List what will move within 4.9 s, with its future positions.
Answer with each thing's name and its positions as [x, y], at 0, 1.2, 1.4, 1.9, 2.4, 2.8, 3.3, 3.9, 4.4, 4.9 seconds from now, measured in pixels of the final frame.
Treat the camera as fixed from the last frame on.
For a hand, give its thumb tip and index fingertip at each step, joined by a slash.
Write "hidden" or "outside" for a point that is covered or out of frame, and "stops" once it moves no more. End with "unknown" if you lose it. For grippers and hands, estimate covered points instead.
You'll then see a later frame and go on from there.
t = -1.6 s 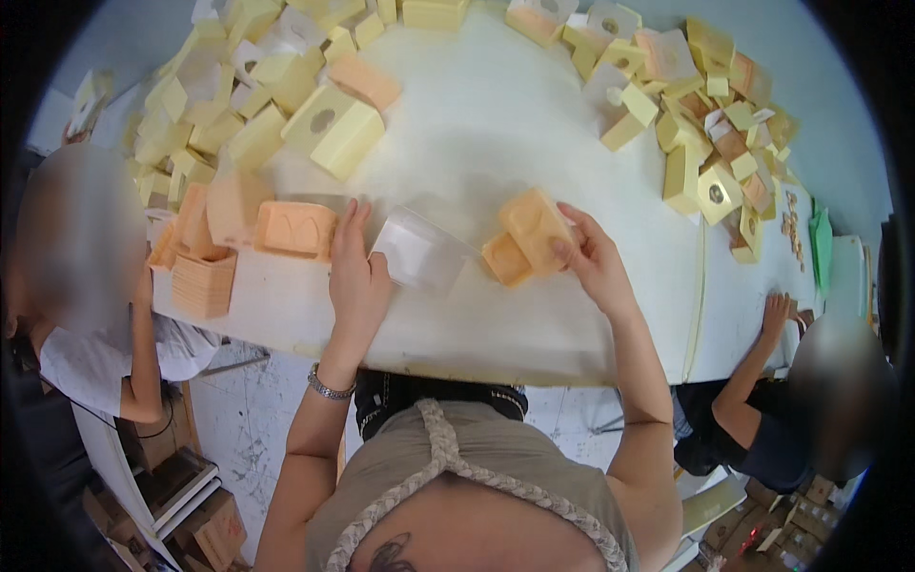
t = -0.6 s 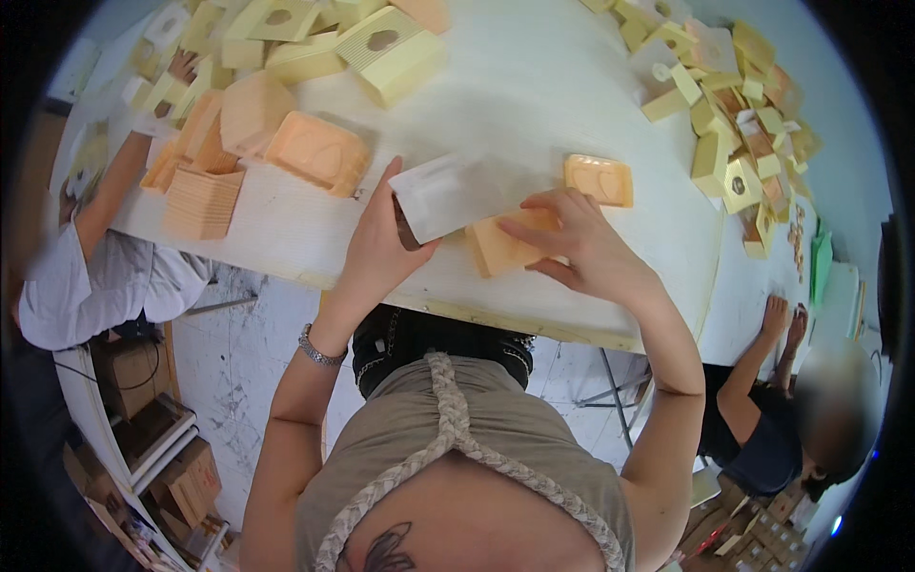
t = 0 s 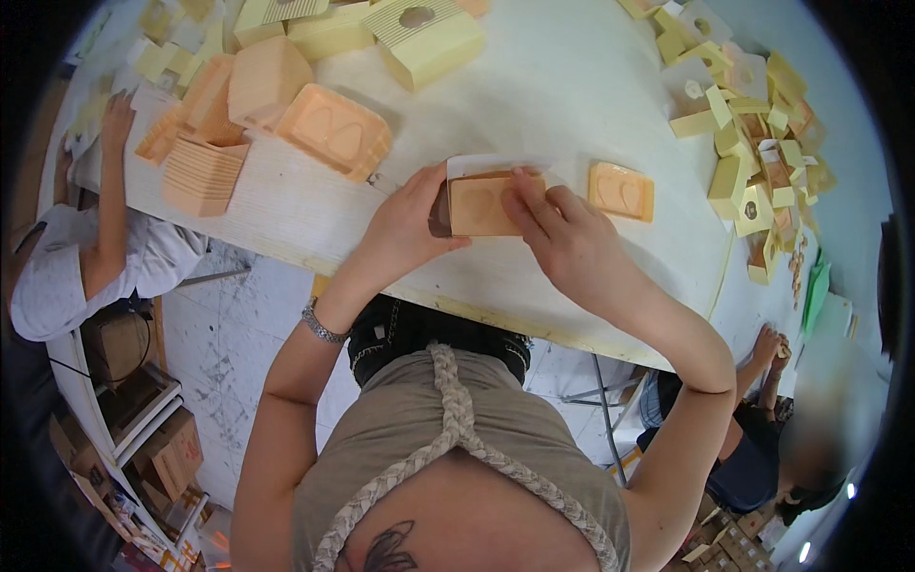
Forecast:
yellow cardboard box with white interior: [489, 193] [494, 175] [495, 172] [494, 181] [497, 186] [500, 192] [493, 192] [496, 197] [491, 189] [496, 187]
orange plastic insert tray: [493, 204] [488, 181] [488, 179] [493, 185] [496, 193] [495, 200] [492, 199] [493, 202] [491, 194] [499, 190]
left hand: [463, 241]/[454, 162] [488, 211]/[457, 150] [489, 216]/[458, 148] [492, 224]/[460, 155] [490, 230]/[461, 160] [487, 234]/[464, 162] [488, 232]/[464, 157] [470, 231]/[465, 143] stops
right hand: [531, 241]/[515, 202] [545, 218]/[533, 191] [547, 217]/[536, 194] [534, 189]/[528, 165] [541, 192]/[527, 180] [542, 204]/[533, 184] [529, 225]/[534, 203] [499, 253]/[484, 229] [492, 234]/[490, 226] [491, 213]/[476, 196]

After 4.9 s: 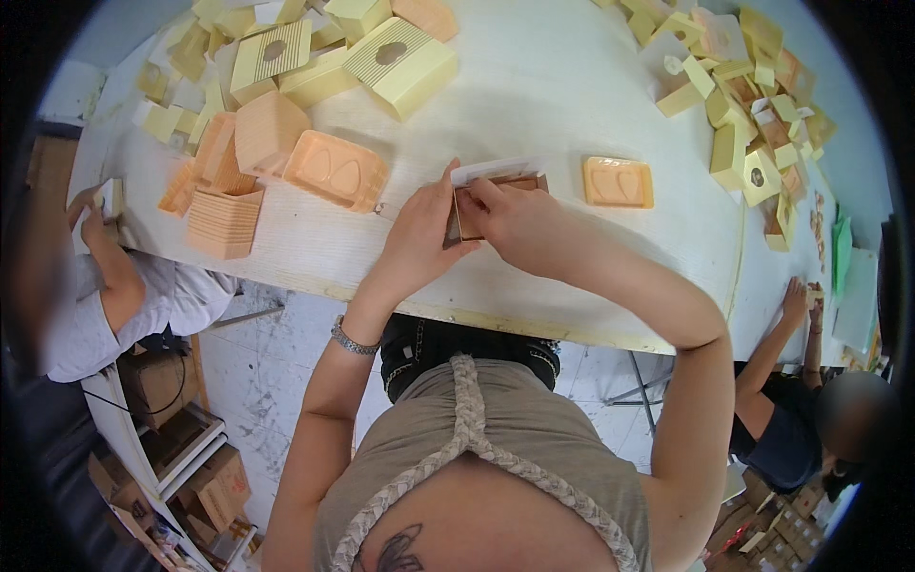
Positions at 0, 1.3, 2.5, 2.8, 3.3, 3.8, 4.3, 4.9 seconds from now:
orange plastic insert tray: [618, 182] [609, 199] [568, 276] [562, 240] [546, 205] [563, 201] [486, 190] [497, 187]
yellow cardboard box with white interior: [402, 66] [512, 146] [515, 169] [493, 162] [491, 160] [491, 165] [491, 169] [499, 176]
left hand: [475, 243]/[454, 157] [503, 228]/[531, 206] [500, 207]/[471, 120] [493, 200]/[467, 133] [492, 196]/[463, 133] [482, 201]/[455, 126] [482, 224]/[464, 140] [484, 221]/[465, 157]
right hand: [494, 222]/[477, 208] [628, 198]/[615, 196] [615, 271]/[615, 219] [568, 223]/[566, 205] [548, 237]/[554, 235] [573, 237]/[582, 192] [527, 214]/[504, 179] [556, 221]/[541, 197]

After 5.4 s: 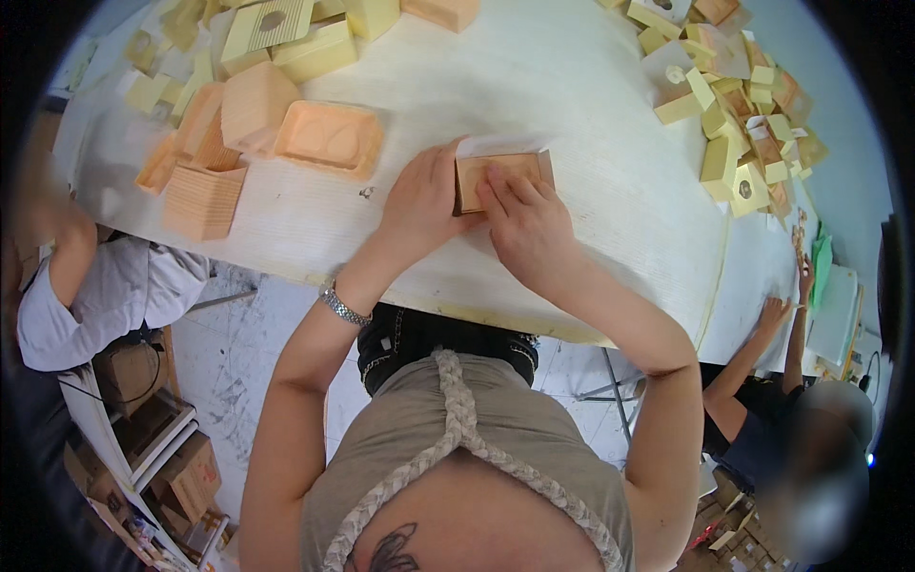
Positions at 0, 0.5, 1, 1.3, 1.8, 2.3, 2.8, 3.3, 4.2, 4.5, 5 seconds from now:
yellow cardboard box with white interior: [503, 174] [798, 116] hidden hidden hidden hidden hidden hidden hidden hidden hidden
stack of orange plastic trays: [329, 139] [329, 139] [329, 139] [347, 144] [422, 168] [510, 263] [625, 195] [642, 188] stops
yellow cardboard box with white interior: [315, 51] [315, 51] [315, 52] [438, 32] [544, 128] [544, 128] [544, 128] [469, 142] [502, 168] [504, 174] [497, 180]
orange plastic insert tray: hidden hidden hidden hidden hidden hidden [656, 174] [549, 237] [494, 184] stops
left hand: [481, 216]/[457, 151] [345, 200]/[306, 136] [293, 124]/[265, 92] [390, 194]/[379, 152] [434, 157]/[423, 144] [478, 275]/[482, 206] [505, 137]/[472, 68] [469, 182]/[431, 108] [484, 221]/[466, 129] [484, 220]/[474, 129] [482, 217]/[472, 136]
right hand: [500, 224]/[492, 189] [601, 140]/[623, 102] [342, 63]/[339, 33] [473, 79]/[463, 52] [484, 193]/[496, 146] [532, 253]/[522, 238] [641, 198]/[659, 204] [568, 227]/[577, 199] [534, 204]/[518, 177] [537, 218]/[520, 188] [535, 200]/[538, 175]

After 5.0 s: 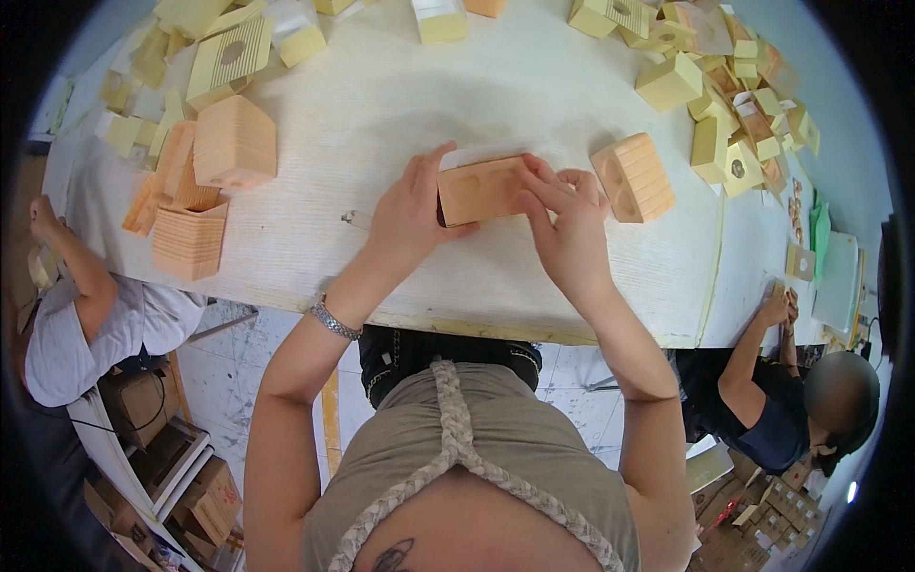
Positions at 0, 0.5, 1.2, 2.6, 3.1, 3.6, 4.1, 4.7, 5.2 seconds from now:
stack of orange plastic trays: [632, 179] [632, 179] [632, 179] [599, 114] [608, 113] stops
yellow cardboard box with white interior: [483, 186] [491, 189] [491, 208] hidden hidden hidden hidden hidden hidden
orange plastic insert tray: [482, 190] [487, 190] [491, 210] hidden hidden hidden hidden hidden hidden
yellow cardboard box with white interior: [439, 19] [439, 19] [439, 19] [428, 117] [456, 165] [441, 161] [451, 162] [459, 166] [463, 165]
orange plastic insert tray: hidden hidden hidden hidden [584, 195] [522, 209] [454, 179] [455, 178] [464, 174]
left hand: [471, 225]/[452, 143] [476, 226]/[451, 145] [437, 162]/[425, 87] [442, 157]/[358, 107] [440, 203]/[385, 108] [431, 204]/[380, 114] [442, 215]/[410, 116] [441, 217]/[420, 127] [444, 213]/[424, 129]
right hand: [522, 204]/[523, 178] [527, 233]/[522, 208] [489, 258]/[476, 240] [613, 119]/[616, 122] [608, 191]/[597, 178] [529, 251]/[530, 201] [497, 197]/[474, 169] [513, 205]/[498, 172] [513, 213]/[520, 207]

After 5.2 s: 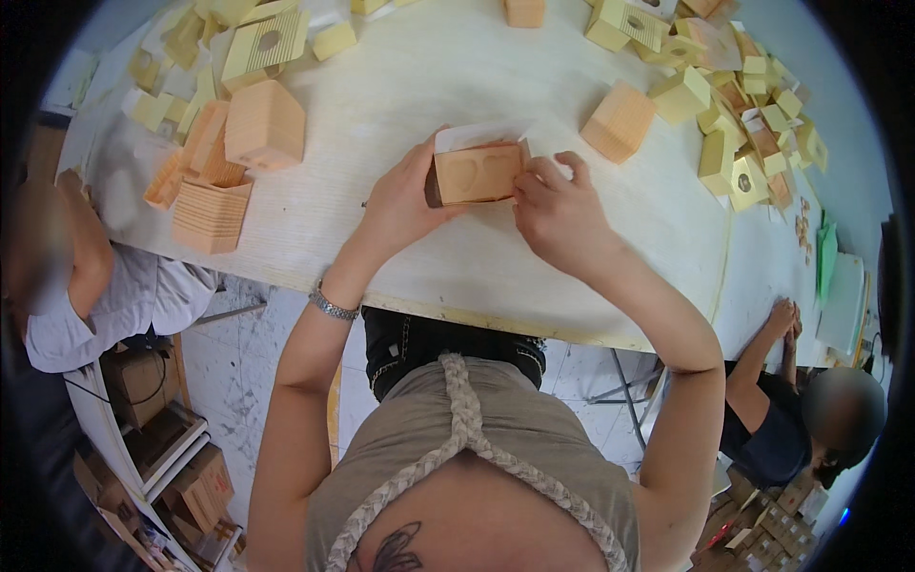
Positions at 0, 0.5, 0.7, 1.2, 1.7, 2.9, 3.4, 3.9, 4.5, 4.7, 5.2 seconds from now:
stack of orange plastic trays: [618, 123] [618, 123] [618, 123] [618, 123] [616, 123] [604, 104] [604, 104] [604, 104] [604, 104] [604, 104] [596, 103]
yellow cardboard box with white interior: [479, 164] [480, 165] [485, 171] [488, 174] [821, 92] hidden hidden hidden hidden hidden hidden
yellow cardboard box with white interior: [265, 46] [265, 46] [265, 46] [265, 46] [281, 26] [462, 156] [463, 162] [468, 172] [481, 176] [491, 175] hidden
orange plastic insert tray: hidden hidden hidden hidden hidden [538, 210] [458, 178] [472, 179] [479, 182] [487, 183] hidden
yellow cardboard box with white interior: hidden hidden hidden hidden hidden [346, 16] [346, 16] [346, 16] [346, 16] [346, 16] [417, 34]
left hand: [458, 210]/[444, 129] [458, 207]/[442, 127] [461, 210]/[446, 132] [465, 213]/[453, 152] [260, 41]/[268, 16] [457, 199]/[414, 113] [453, 212]/[435, 117] [456, 216]/[433, 125] [463, 211]/[444, 125] [439, 193]/[445, 119] [428, 69]/[426, 55]
right hand: [524, 212]/[531, 206] [486, 213]/[481, 167] [496, 234]/[487, 194] [482, 217]/[475, 197] [629, 135]/[638, 149] [549, 244]/[549, 199] [499, 205]/[480, 168] [514, 209]/[498, 173] [490, 232]/[474, 200] [509, 218]/[495, 190] [607, 117]/[612, 116]

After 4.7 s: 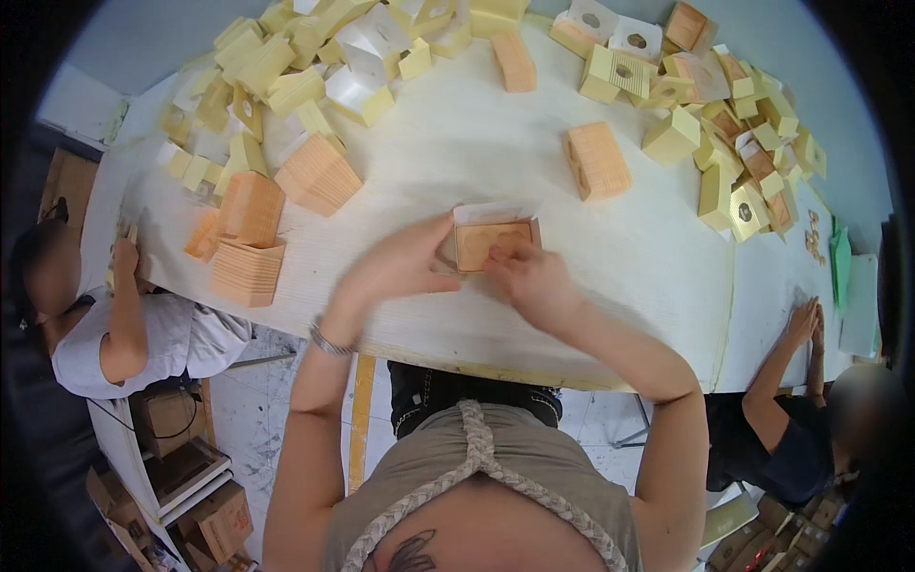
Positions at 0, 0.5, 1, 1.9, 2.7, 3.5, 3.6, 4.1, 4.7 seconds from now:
stack of orange plastic trays: [596, 160] [588, 157] [598, 180] [598, 180] [598, 180] [598, 180] [598, 180] [598, 180] [591, 189]
yellow cardboard box with white interior: [359, 94] [419, 110] [473, 182] [464, 236] [476, 237] [471, 235] [471, 234] [714, 91] hidden
orange plastic insert tray: hidden hidden [651, 148] [513, 249] [469, 244] [464, 242] [464, 242] [715, 94] hidden
yellow cardboard box with white interior: hidden hidden hidden hidden hidden [288, 99] [288, 99] [288, 99] [444, 171]
left hand: [449, 258]/[450, 190] [433, 141]/[430, 127] [468, 184]/[441, 144] [457, 274]/[433, 213] [460, 277]/[438, 221] [461, 274]/[437, 226] [461, 274]/[438, 226] [327, 135]/[303, 109] [442, 219]/[455, 194]
right hand: [515, 276]/[500, 251] [601, 168]/[607, 166] [646, 144]/[638, 150] [544, 274]/[518, 248] [521, 264]/[510, 248] [499, 252]/[497, 226] [496, 256]/[494, 231] [636, 184]/[667, 153] [609, 190]/[610, 187]

